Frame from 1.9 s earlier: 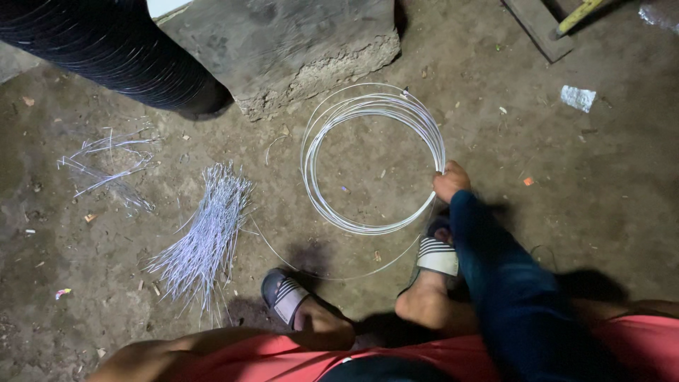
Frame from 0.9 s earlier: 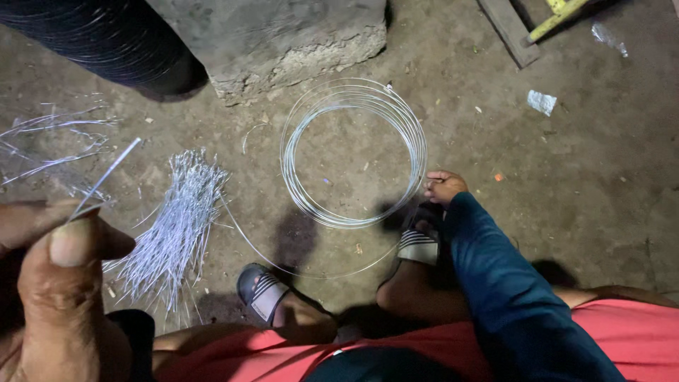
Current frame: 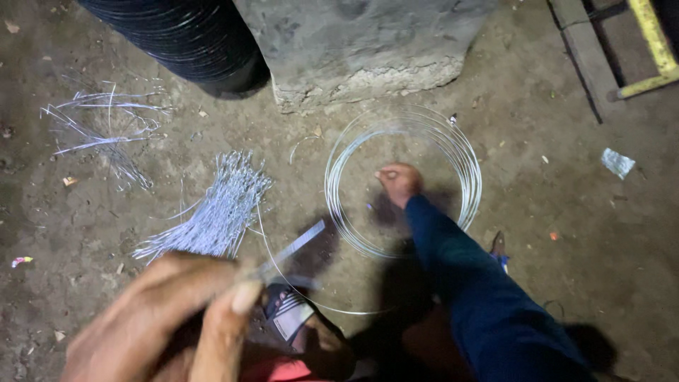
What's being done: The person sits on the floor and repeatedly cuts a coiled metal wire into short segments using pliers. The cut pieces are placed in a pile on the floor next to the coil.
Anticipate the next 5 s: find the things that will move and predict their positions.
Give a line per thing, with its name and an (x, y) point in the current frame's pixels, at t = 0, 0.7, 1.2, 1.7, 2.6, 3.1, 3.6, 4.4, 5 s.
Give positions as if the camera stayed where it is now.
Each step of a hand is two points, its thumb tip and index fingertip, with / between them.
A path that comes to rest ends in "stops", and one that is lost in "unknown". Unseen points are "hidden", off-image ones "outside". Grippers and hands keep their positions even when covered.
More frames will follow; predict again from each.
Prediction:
coil of silver wire: (403, 186) (406, 191) (391, 187) (439, 235) (475, 253) (467, 251) (476, 256) (461, 260) (452, 299)
short straight wire piece: (284, 253) (304, 302) (378, 241) (473, 254) (565, 267) (529, 255) (523, 279) (533, 276) outside
left hand: (242, 282)/(235, 268) (256, 299)/(253, 285) (344, 254)/(353, 223) unknown
right hand: (378, 176)/(383, 174) (358, 160)/(364, 168) (464, 160)/(461, 159) (572, 222)/(569, 218) (551, 248)/(564, 213) (531, 256)/(547, 230) (520, 260)/(511, 250) (519, 273)/(527, 239) outside

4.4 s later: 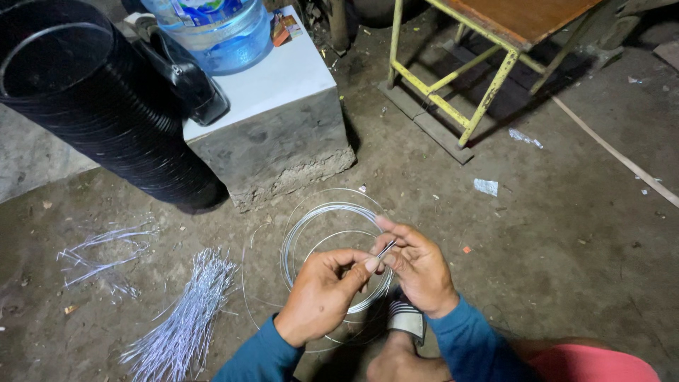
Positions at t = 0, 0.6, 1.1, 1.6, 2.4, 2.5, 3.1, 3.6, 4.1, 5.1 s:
coil of silver wire: (335, 253) (323, 271) (307, 261) (326, 261) (317, 257) (316, 258) (317, 257) (311, 256) (320, 247) (325, 241)
short straight wire piece: (382, 251) (386, 145) (388, 98) (387, 184) (384, 230) (383, 232) (394, 231) (379, 245) (358, 255) (354, 258)
left hand: (374, 265)/(379, 273) (338, 186)/(347, 196) (349, 130)/(357, 143) (376, 192)/(383, 200) (363, 246)/(363, 241) (362, 250)/(363, 240) (367, 252)/(364, 246) (369, 254)/(369, 247) (351, 253)/(355, 251) (353, 256)/(352, 245)
right hand: (384, 258)/(380, 233) (483, 74)/(476, 84) (564, 17)/(517, 47) (396, 203)/(381, 195) (422, 210)/(418, 210) (419, 214)/(414, 215) (399, 231)/(393, 233) (399, 237)/(396, 235) (355, 283)/(350, 278) (360, 263)/(359, 258)

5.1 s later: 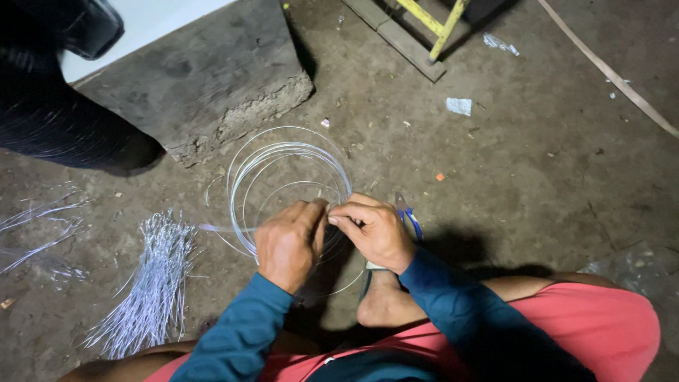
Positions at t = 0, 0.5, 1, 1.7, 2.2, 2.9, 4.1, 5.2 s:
coil of silver wire: (290, 199) (291, 194) (289, 192) (288, 196) (286, 201) (284, 203) (286, 203) (282, 213)
blue and white handled pliers: (406, 215) (403, 214) (403, 212) (409, 215) (382, 208) (390, 208) (384, 251) (391, 268)
short straight wire piece: (327, 215) (321, 202) (350, 189) (356, 193) (359, 186) (374, 197) (366, 171) (367, 192)
left hand: (325, 214)/(323, 202) (321, 205)/(321, 205) (345, 198)/(348, 198) (350, 202)/(353, 202) (355, 191)/(359, 189) (367, 196)/(372, 195) (357, 177)/(361, 173) (360, 198)/(363, 194)
right hand: (334, 219)/(332, 214) (400, 223)/(421, 210) (401, 236)/(416, 212) (404, 221)/(422, 211) (379, 223)/(377, 226) (384, 217)/(384, 209) (379, 274)/(391, 256) (378, 202)/(373, 184)

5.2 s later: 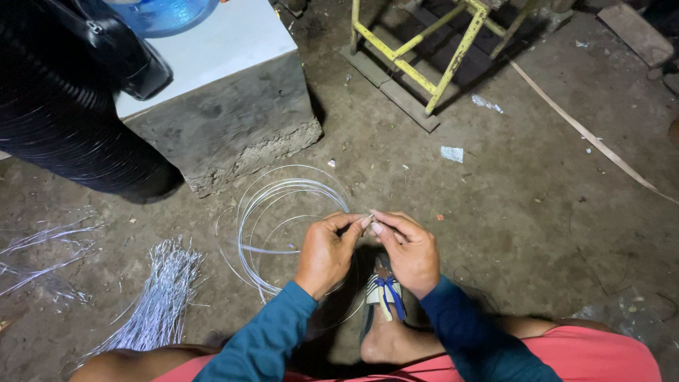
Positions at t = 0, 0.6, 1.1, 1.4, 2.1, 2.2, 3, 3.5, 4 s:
coil of silver wire: (294, 236) (291, 245) (277, 274) (277, 272) (290, 259) (291, 255) (285, 247) (297, 237) (305, 226)
short straight wire piece: (369, 219) (374, 187) (403, 8) (340, 23) (367, 121) (358, 149) (342, 191) (331, 208) (327, 225)
left hand: (364, 223)/(366, 219) (353, 206)/(356, 207) (292, 87)/(304, 105) (311, 58)/(318, 67) (347, 109)/(352, 122) (326, 143)/(328, 169) (311, 214)/(314, 215) (311, 218)/(317, 214) (317, 234)/(324, 234)
right hand: (379, 228)/(374, 212) (399, 172)/(396, 173) outside (463, 58)/(446, 59) (356, 138)/(345, 141) (375, 140)/(366, 141) (376, 170)/(368, 171) (353, 195)/(350, 188) (325, 258)/(316, 260)

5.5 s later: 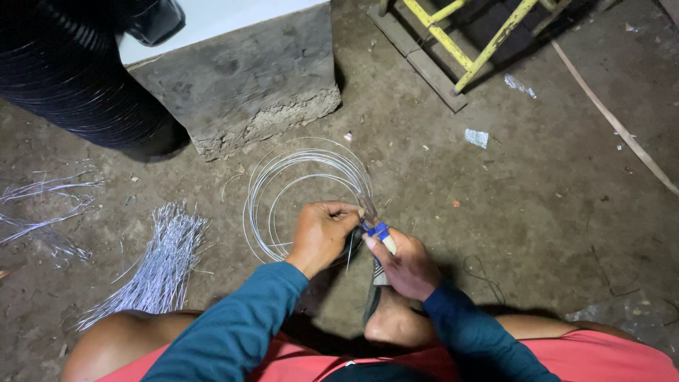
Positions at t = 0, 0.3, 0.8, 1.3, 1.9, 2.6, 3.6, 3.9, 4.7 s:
coil of silver wire: (309, 208) (310, 209) (309, 210) (310, 207) (313, 210) (315, 216) (311, 224) (303, 229) (312, 250)
blue and white handled pliers: (377, 228) (382, 230) (388, 234) (390, 265) (381, 278) (367, 296) stops
short straight wire piece: (353, 236) (355, 240) (361, 243) (356, 242) (363, 237) (365, 212) (365, 197) (367, 187) outside
left hand: (358, 215)/(361, 213) (361, 216)/(365, 215) (368, 222)/(369, 222) (361, 220)/(362, 219) (363, 218)/(367, 216) (358, 213)/(355, 206) (355, 203)/(357, 210) (357, 188)/(360, 201) (346, 40)/(354, 47)
right hand: (369, 242)/(376, 247) (373, 241)/(383, 242) (385, 241)/(391, 241) (389, 275)/(399, 273) (365, 263)/(358, 260) (375, 218)/(376, 210) (369, 207)/(360, 191) (376, 189)/(373, 185) (367, 103)/(356, 96)

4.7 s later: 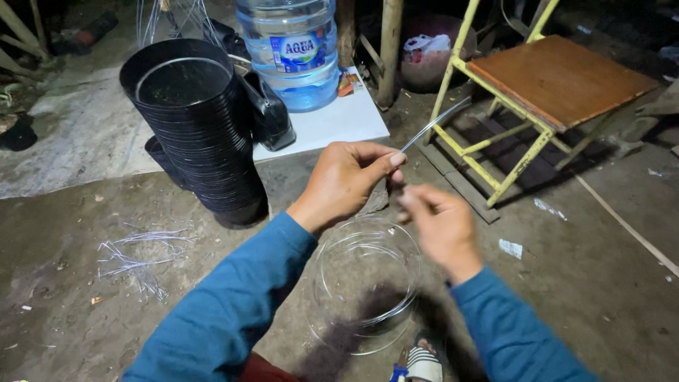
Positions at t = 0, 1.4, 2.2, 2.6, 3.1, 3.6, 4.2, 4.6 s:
coil of silver wire: (364, 282) (347, 297) stops
short straight wire piece: (426, 128) (410, 241) (404, 242) (402, 248) (402, 249) (400, 254) (400, 274) (459, 259)
left hand: (399, 159)/(403, 162) (385, 263)/(393, 264) (378, 257)/(385, 265) (377, 266)/(383, 261) (380, 266)/(385, 265) (379, 269)/(383, 267) (373, 271)/(374, 267) (354, 251)/(354, 249)
right hand: (407, 194)/(400, 189) (449, 217)/(441, 216) (406, 244)/(399, 245) (430, 237)/(423, 236) (422, 241)/(415, 241) (420, 246)/(414, 247) (409, 260)/(401, 248) (455, 276)/(447, 268)

